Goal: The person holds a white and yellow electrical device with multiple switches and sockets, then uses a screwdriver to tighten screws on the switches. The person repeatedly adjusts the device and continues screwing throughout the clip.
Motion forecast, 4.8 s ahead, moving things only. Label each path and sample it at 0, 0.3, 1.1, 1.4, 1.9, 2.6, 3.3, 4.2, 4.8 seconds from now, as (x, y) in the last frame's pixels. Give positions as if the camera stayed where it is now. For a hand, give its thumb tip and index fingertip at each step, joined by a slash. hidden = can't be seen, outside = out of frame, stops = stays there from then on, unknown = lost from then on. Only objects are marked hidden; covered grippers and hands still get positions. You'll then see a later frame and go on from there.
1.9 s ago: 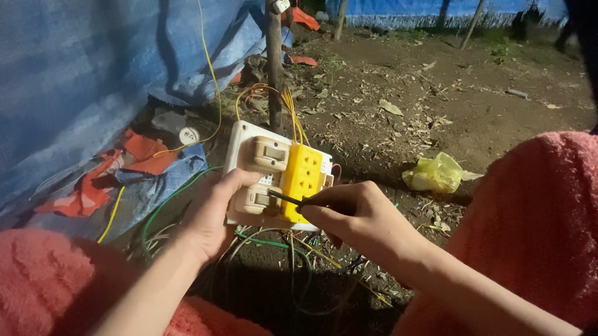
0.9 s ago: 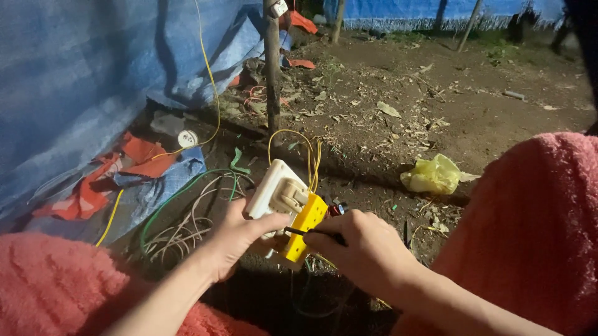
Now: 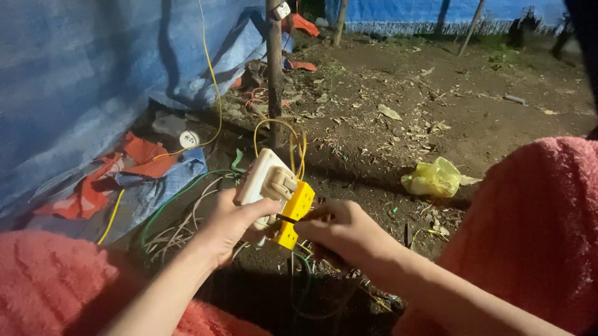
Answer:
white switchboard with yellow sockets: (276, 200) (278, 207) (283, 210) (286, 207) (279, 224) (284, 215) (265, 196) (272, 191) (278, 202)
black screwdriver: (297, 222) (307, 222) (317, 240) (318, 235) (314, 233) (312, 236) (291, 218) (310, 219) (309, 227)
left hand: (277, 209)/(274, 193) (276, 207)/(269, 199) (282, 217)/(281, 205) (284, 216)/(272, 200) (276, 215)/(273, 216) (283, 222)/(267, 209) (252, 183)/(250, 184) (263, 190)/(266, 181) (274, 206)/(274, 200)
right hand: (299, 230)/(302, 232) (318, 240)/(319, 223) (314, 234)/(307, 254) (325, 224)/(309, 245) (325, 251)/(324, 231) (319, 235)/(316, 257) (304, 217)/(298, 241) (305, 230)/(300, 224) (322, 239)/(302, 219)

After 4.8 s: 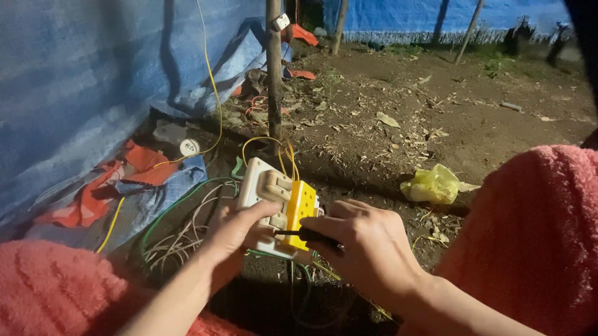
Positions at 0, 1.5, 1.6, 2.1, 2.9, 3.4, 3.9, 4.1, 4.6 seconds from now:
black screwdriver: (310, 235) (322, 251) (320, 252) (317, 243) (316, 252) (326, 246) (318, 245) (318, 246) (311, 243)
left hand: (275, 213)/(275, 207) (282, 216)/(264, 207) (283, 218)/(277, 210) (284, 215)/(265, 212) (283, 218)/(275, 215) (284, 212)/(267, 205) (283, 216)/(271, 210) (285, 218)/(273, 213) (281, 202)/(274, 195)
right hand: (323, 247)/(304, 227) (320, 240)/(325, 260) (320, 243)/(323, 262) (320, 259)/(322, 252) (327, 264)/(329, 281) (323, 237)/(309, 255) (317, 253)/(312, 264) (323, 261)/(310, 257) (303, 258)/(309, 272)

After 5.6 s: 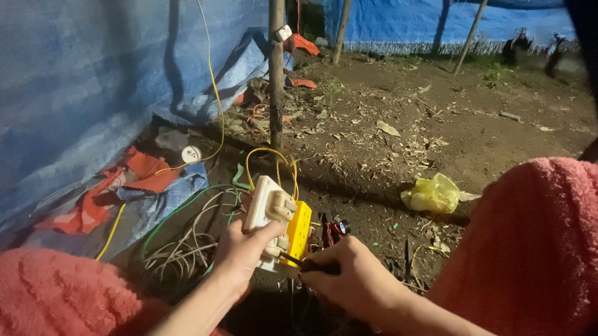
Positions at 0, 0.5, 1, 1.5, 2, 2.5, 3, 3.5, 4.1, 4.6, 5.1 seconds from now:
white switchboard with yellow sockets: (278, 226) (266, 205) (308, 205) (320, 211) (328, 200) (334, 184) (323, 177) (308, 173) (265, 170) (277, 171) (288, 181)
black screwdriver: (311, 266) (322, 218) (364, 255) (367, 255) (380, 237) (393, 224) (392, 207) (390, 210) (342, 256) (343, 252) (339, 239)
left hand: (281, 230)/(271, 226) (245, 198)/(248, 197) (289, 208)/(293, 191) (259, 214)/(274, 235) (318, 221)/(282, 174) (245, 182)/(237, 199) (299, 201)/(337, 195) (316, 200)/(314, 186) (275, 193)/(273, 185) (287, 199)/(290, 187) (304, 209)/(297, 191)
right hand: (308, 282)/(302, 284) (312, 222)/(313, 239) (348, 220)/(339, 216) (355, 225)/(348, 227) (357, 220)/(353, 219) (378, 200)/(373, 204) (379, 191)/(370, 184) (366, 200)/(367, 206) (327, 238)/(326, 274) (336, 239)/(309, 241) (353, 232)/(357, 243)

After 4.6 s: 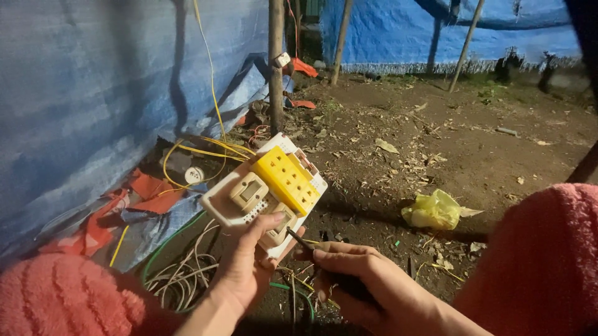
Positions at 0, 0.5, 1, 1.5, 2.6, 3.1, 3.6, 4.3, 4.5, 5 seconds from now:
white switchboard with yellow sockets: (266, 194) (278, 203) (277, 196) (274, 200) (287, 229) (281, 212) (270, 199) (282, 211) (284, 212) (277, 211)
black screwdriver: (335, 269) (331, 257) (332, 244) (325, 252) (327, 279) (327, 265) (318, 249) (319, 257) (326, 261) (325, 255)
left hand: (277, 221)/(281, 208) (293, 229)/(288, 212) (287, 219)/(286, 205) (287, 223)/(283, 205) (303, 250)/(304, 241) (296, 235)/(294, 222) (284, 225)/(280, 208) (294, 239)/(293, 223) (296, 240)/(292, 223) (289, 230)/(289, 216)
right hand: (327, 257)/(302, 260) (344, 249)/(348, 259) (347, 234)/(310, 237) (340, 242)/(305, 248) (327, 287)/(315, 301) (310, 279)/(302, 268) (334, 247)/(324, 255) (322, 271)/(308, 254) (333, 279)/(300, 258) (324, 244)/(320, 265)

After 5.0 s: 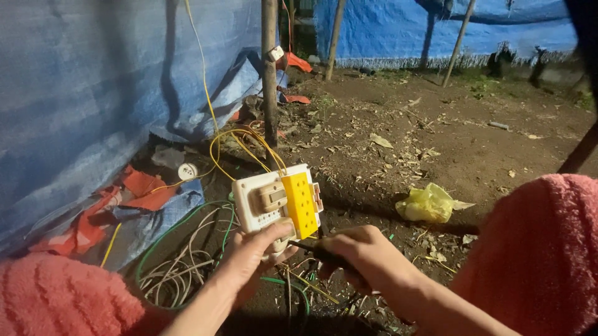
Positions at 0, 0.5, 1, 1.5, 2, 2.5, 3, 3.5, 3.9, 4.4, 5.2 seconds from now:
white switchboard with yellow sockets: (278, 209) (275, 203) (282, 211) (279, 211) (275, 211) (279, 214) (277, 208) (281, 219) (283, 220) (289, 231) (262, 204)
black screwdriver: (325, 254) (329, 255) (328, 260) (327, 257) (321, 257) (319, 250) (330, 253) (327, 264) (321, 270) (326, 281) (332, 240)
left hand: (289, 228)/(289, 214) (288, 225)/(285, 207) (296, 238)/(291, 217) (293, 236)/(291, 221) (289, 233)/(287, 222) (291, 236)/(291, 221) (293, 230)/(289, 216) (296, 239)/(292, 226) (296, 245)/(295, 227) (301, 255)/(302, 243) (254, 210)/(256, 201)
right hand: (324, 242)/(320, 264) (341, 253)/(326, 263) (335, 254)/(324, 270) (328, 272)/(319, 280) (337, 273)/(306, 251) (350, 273)/(298, 262) (343, 250)/(317, 259) (335, 255)/(316, 273) (325, 279)/(309, 285) (333, 298)/(309, 286) (328, 243)/(320, 249)

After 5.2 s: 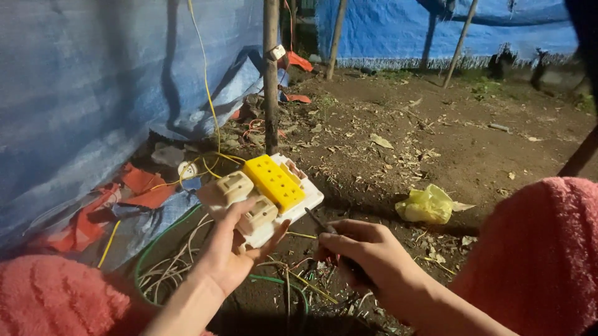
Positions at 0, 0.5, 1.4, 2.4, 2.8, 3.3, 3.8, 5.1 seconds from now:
white switchboard with yellow sockets: (262, 198) (279, 198) (311, 195) (257, 178) (259, 169) (256, 167) (255, 165) (270, 198)
black screwdriver: (332, 235) (344, 239) (357, 236) (334, 230) (335, 229) (334, 230) (333, 229) (337, 237)
left hand: (253, 204)/(256, 195) (280, 207)/(288, 201) (332, 228)/(326, 202) (275, 202)/(276, 176) (282, 212)/(282, 178) (278, 213)/(274, 176) (276, 214)/(276, 182) (291, 230)/(289, 217)
right hand: (328, 238)/(320, 244) (322, 238)/(330, 265) (329, 225)/(335, 259) (336, 217)/(326, 241) (342, 216)/(337, 246) (350, 267)/(334, 258) (342, 217)/(340, 245) (328, 247)/(310, 239)

